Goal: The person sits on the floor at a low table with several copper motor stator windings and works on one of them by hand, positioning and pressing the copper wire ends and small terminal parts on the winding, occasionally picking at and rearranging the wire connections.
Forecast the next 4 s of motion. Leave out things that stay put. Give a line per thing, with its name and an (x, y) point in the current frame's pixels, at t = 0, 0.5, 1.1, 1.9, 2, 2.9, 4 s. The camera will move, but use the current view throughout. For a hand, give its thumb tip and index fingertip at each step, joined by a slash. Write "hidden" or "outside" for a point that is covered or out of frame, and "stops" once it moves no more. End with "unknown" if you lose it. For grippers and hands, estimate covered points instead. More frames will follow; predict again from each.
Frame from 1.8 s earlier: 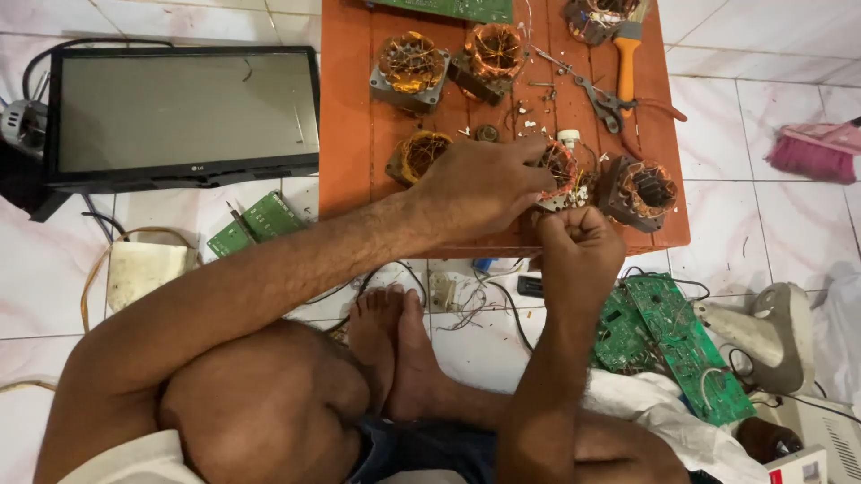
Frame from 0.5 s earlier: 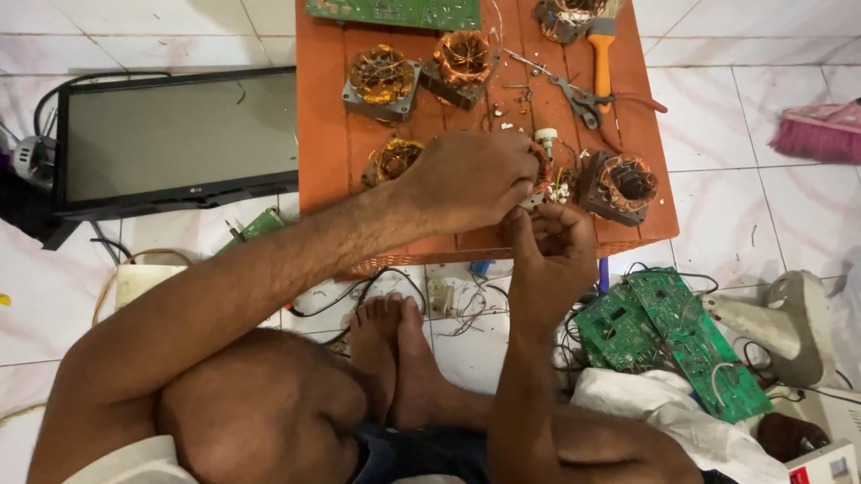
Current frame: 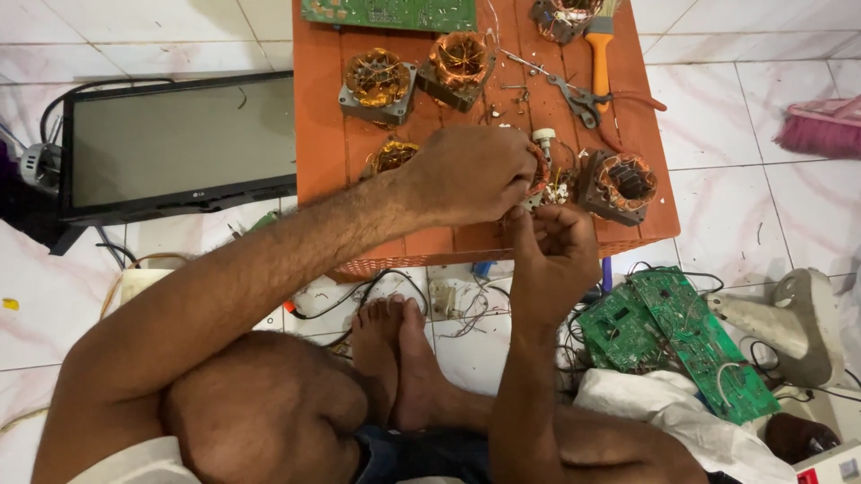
left hand: (529, 182)/(507, 188) (524, 184)/(506, 190) (521, 181)/(504, 181) (520, 254)/(518, 247) (516, 252)/(510, 242) (512, 197)/(508, 180) (505, 190)/(512, 183)
right hand: (521, 207)/(541, 212) (513, 211)/(532, 214) (526, 226)/(531, 227) (519, 260)/(521, 256) (515, 261)/(516, 257) (521, 228)/(520, 235) (536, 233)/(537, 225)

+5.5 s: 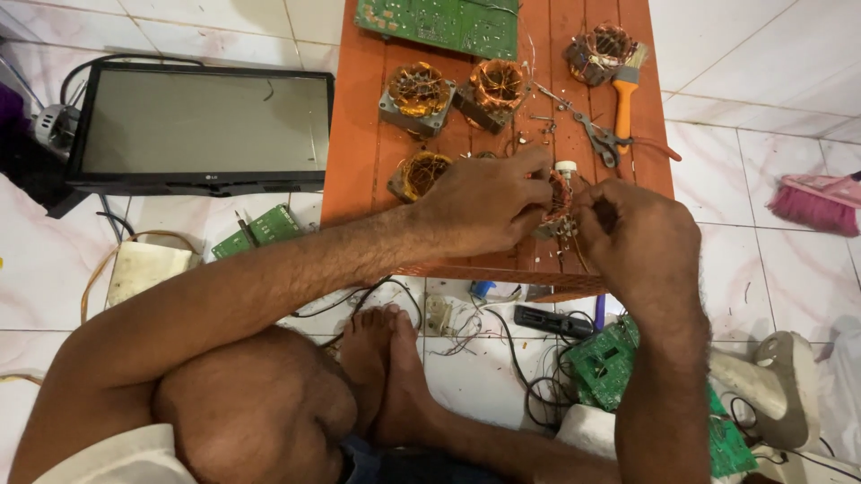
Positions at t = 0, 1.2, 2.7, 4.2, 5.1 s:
reddish copper-wound stator: (554, 200) (558, 203) (539, 211) (553, 205) (563, 206)
left hand: (537, 207)/(528, 209) (548, 206)/(539, 202) (543, 210)/(533, 202) (545, 198)/(528, 204) (548, 193)/(524, 212)

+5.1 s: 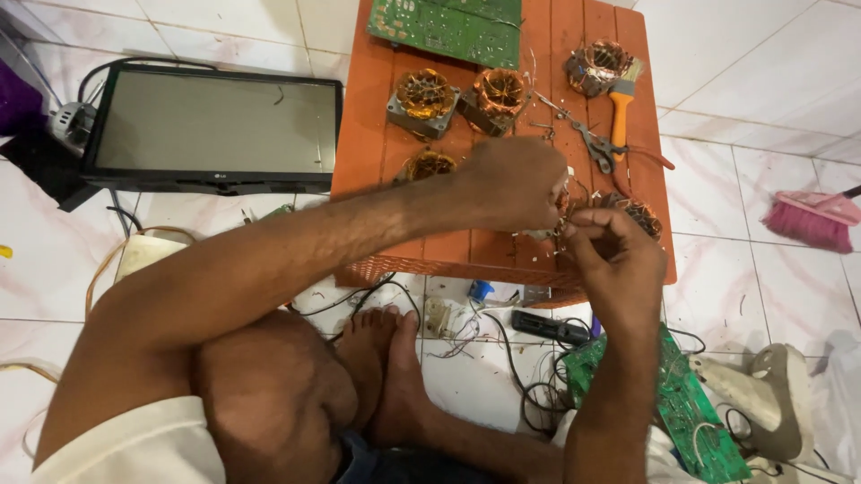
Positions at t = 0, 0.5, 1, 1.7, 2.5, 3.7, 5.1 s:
reddish copper-wound stator: (557, 207) (542, 204) (542, 205) (543, 206) (547, 208) (552, 213) (564, 258)
left hand: (543, 196)/(521, 213) (504, 255)/(472, 260) (514, 241)/(521, 231) (519, 228)/(538, 201) (521, 222)/(535, 186) (545, 234)/(519, 199) (520, 238)/(547, 181)
right hand: (571, 230)/(573, 222) (521, 258)/(524, 238) (505, 296)/(498, 284) (494, 301)/(484, 296) (524, 309)/(510, 314) (533, 306)/(517, 306) (531, 387)/(581, 350)

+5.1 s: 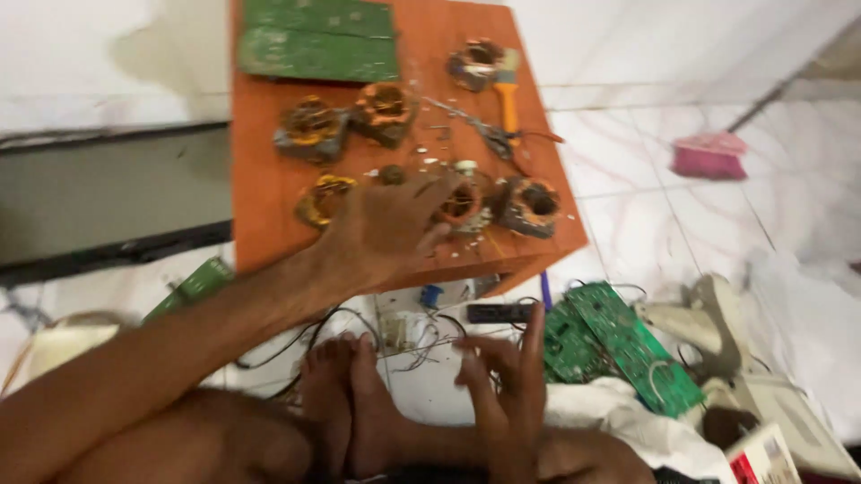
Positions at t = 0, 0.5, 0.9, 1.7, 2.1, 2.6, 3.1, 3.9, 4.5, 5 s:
left hand: (444, 229)/(455, 172) (409, 351)/(391, 328) (465, 384)/(450, 373) (443, 385)/(446, 381) (443, 407)/(445, 406) (434, 478)/(448, 458) (463, 475)/(486, 454) (500, 467)/(533, 437) (506, 446)/(534, 441) (519, 464)/(553, 458)
right hand: (478, 368)/(518, 324) (422, 327)/(390, 324) unknown

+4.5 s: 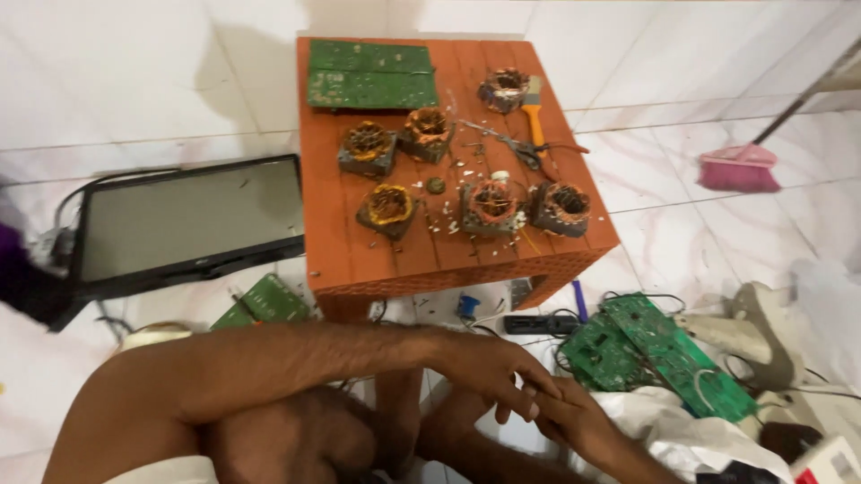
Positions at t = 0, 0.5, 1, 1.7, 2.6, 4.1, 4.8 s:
left hand: (526, 412)/(552, 411) (539, 428)/(571, 425) (528, 425)/(559, 419) (512, 203)/(516, 208) (525, 121)/(516, 124) (573, 390)/(570, 384) (592, 424)/(592, 422)
right hand: (534, 398)/(531, 415) (550, 414)/(538, 421) (548, 403)/(542, 432) (541, 419)/(554, 452) (536, 424)/(547, 455) (623, 421)/(620, 439) (619, 428)/(619, 443)

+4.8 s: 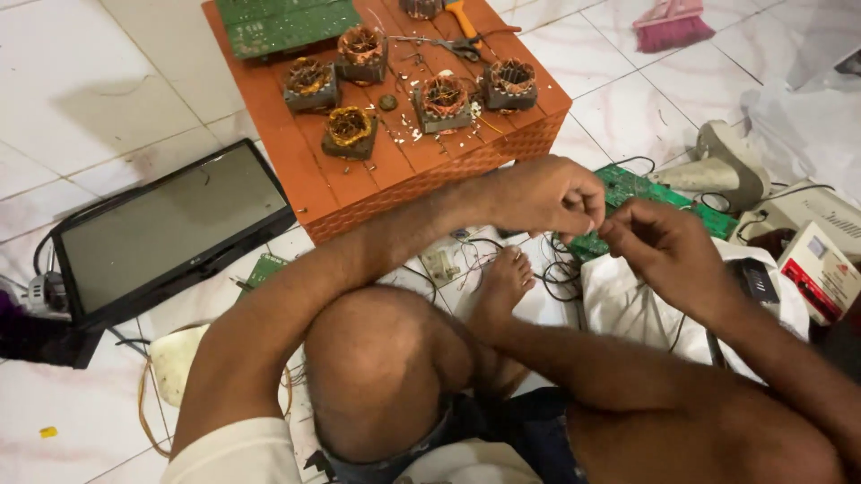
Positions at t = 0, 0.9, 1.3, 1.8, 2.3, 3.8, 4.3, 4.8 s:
low orange plastic table: (379, 75) (379, 75) (379, 75) (379, 75) (379, 75) (379, 75) (379, 75) (386, 107)
left hand: (584, 231)/(584, 230) (474, 144)/(484, 144) (436, 124)/(454, 67) (448, 121)/(463, 75) (461, 114)/(443, 63) (432, 131)/(459, 83) (436, 134)/(459, 89) (437, 136)/(458, 96)
right hand: (609, 231)/(612, 245) (621, 241)/(629, 253) (557, 228)/(565, 241) (563, 236)/(562, 250) (532, 190)/(550, 194) (488, 124)/(479, 96) (519, 78)/(525, 70) (544, 92)/(551, 119)

